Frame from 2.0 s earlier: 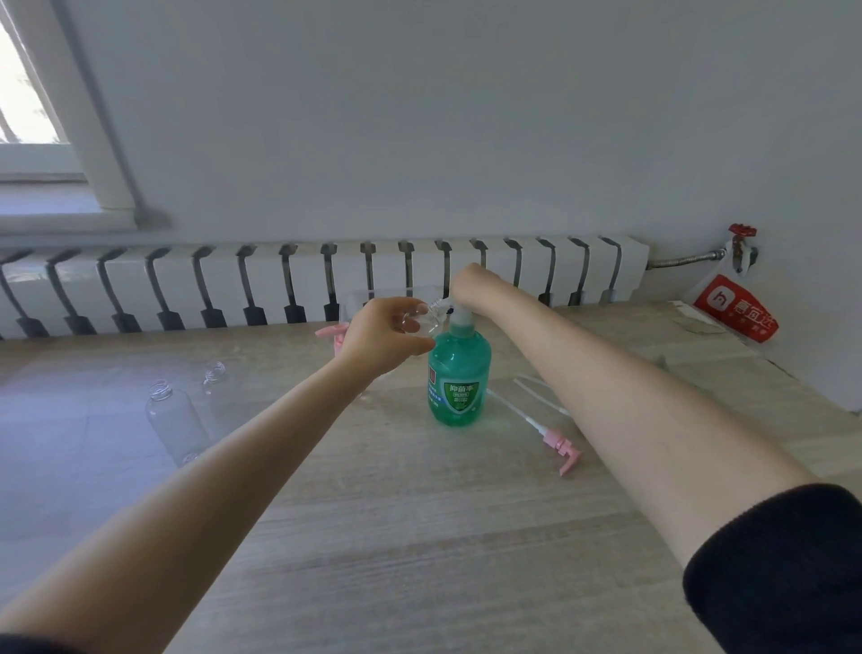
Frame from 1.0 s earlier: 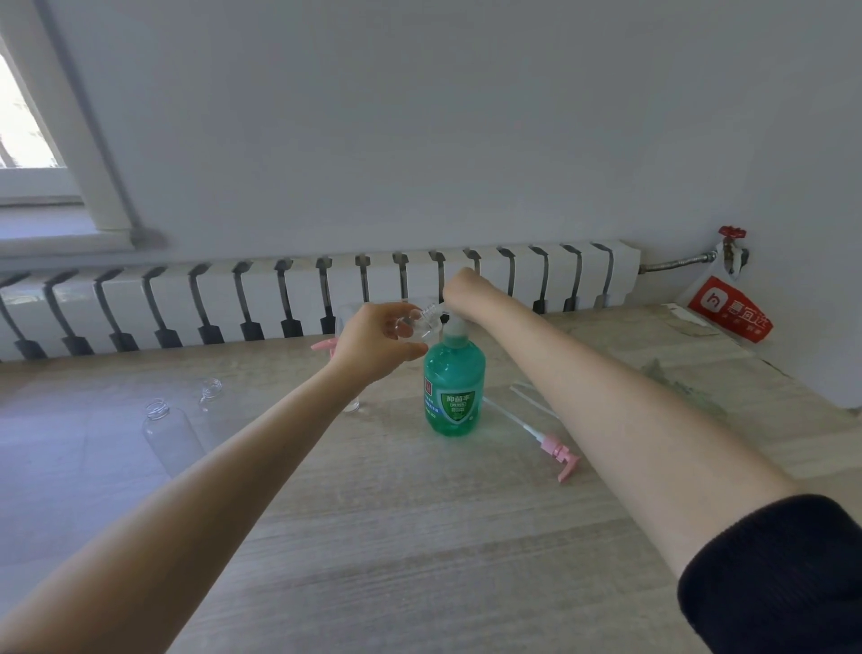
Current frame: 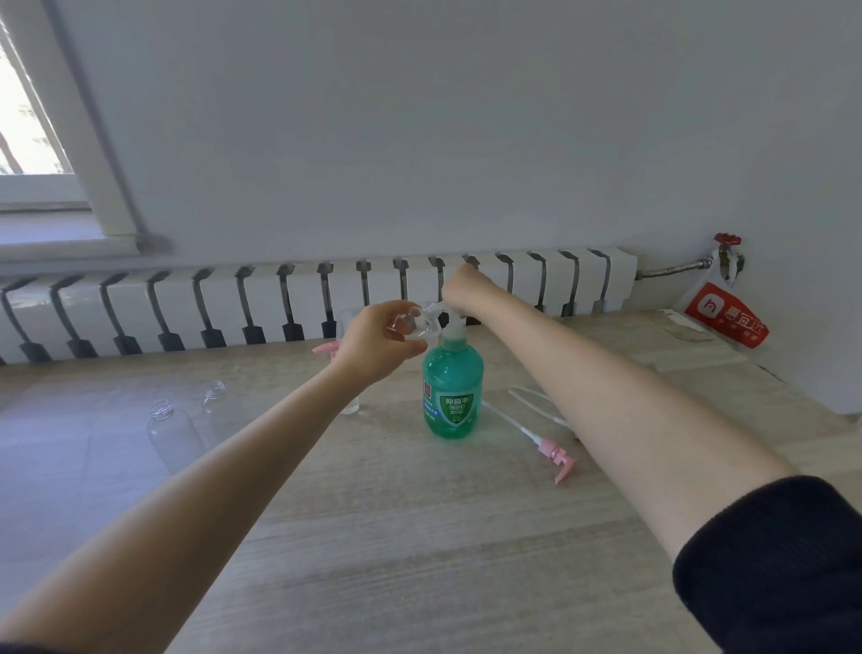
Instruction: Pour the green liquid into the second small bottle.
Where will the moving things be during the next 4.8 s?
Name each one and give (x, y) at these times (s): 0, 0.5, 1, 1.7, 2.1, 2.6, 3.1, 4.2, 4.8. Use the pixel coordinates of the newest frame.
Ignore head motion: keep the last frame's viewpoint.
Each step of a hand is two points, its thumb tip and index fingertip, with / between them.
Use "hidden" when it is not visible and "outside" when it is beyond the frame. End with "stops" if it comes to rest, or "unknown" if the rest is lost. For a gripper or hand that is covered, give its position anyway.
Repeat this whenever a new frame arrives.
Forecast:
right hand: (459, 293)/(460, 303) (450, 300)/(459, 292) (454, 302)/(454, 312) (454, 298)/(457, 292) (451, 303)/(455, 298) (457, 289)/(468, 268) (453, 299)/(453, 283) (436, 288)/(437, 299) (445, 302)/(434, 322)

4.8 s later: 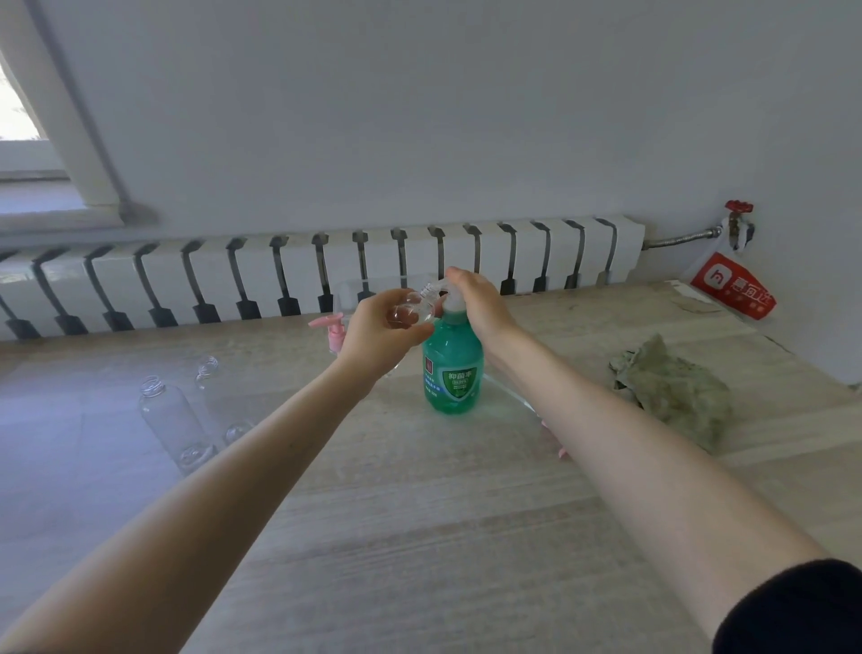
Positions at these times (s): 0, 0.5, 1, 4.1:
right hand: (446, 273)/(435, 294) (439, 264)/(431, 287) (454, 266)/(455, 279) (455, 278)/(449, 290)

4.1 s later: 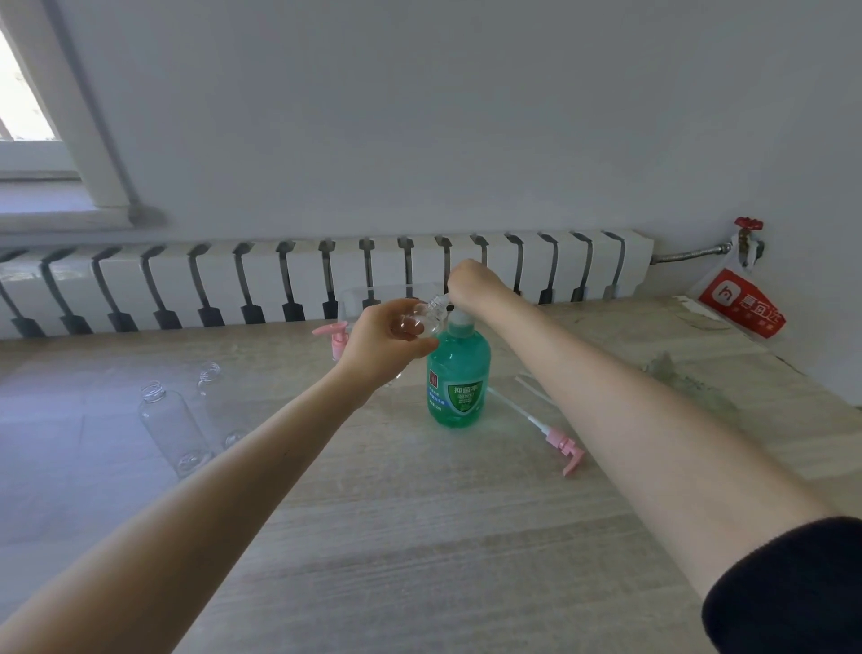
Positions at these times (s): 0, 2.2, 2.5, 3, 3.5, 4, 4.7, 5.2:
right hand: (461, 289)/(455, 301) (465, 276)/(466, 274) (450, 287)/(460, 281) (451, 286)/(462, 279) (462, 277)/(461, 281) (452, 288)/(462, 279) (472, 279)/(459, 294) (455, 288)/(461, 285)

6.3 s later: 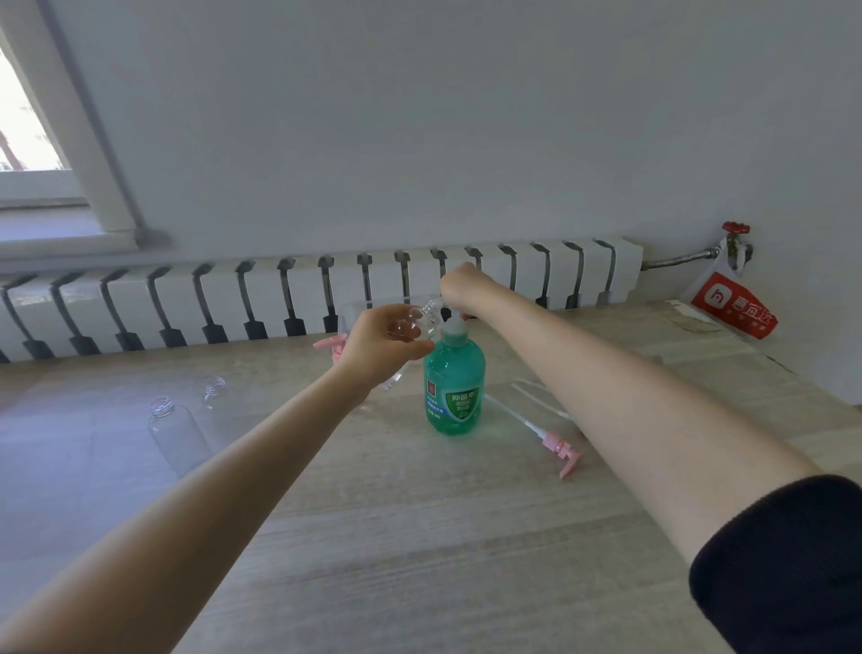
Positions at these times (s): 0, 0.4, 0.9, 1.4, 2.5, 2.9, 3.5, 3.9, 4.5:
right hand: (453, 293)/(456, 292) (454, 303)/(452, 314) (448, 303)/(452, 309) (455, 292)/(454, 299) (455, 286)/(454, 287) (458, 290)/(457, 290) (446, 296)/(455, 278) unknown

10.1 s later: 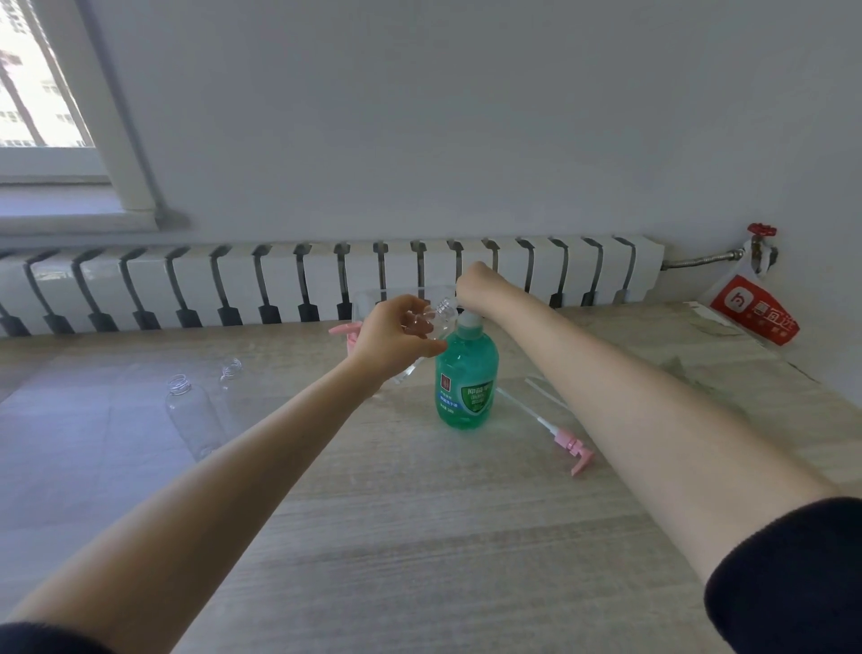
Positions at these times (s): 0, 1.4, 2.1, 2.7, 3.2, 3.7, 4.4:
right hand: (463, 291)/(464, 296) (462, 291)/(472, 282) (465, 283)/(481, 265) (464, 287)/(479, 260) (457, 294)/(472, 269) (474, 276)/(482, 264) (463, 289)/(473, 274)

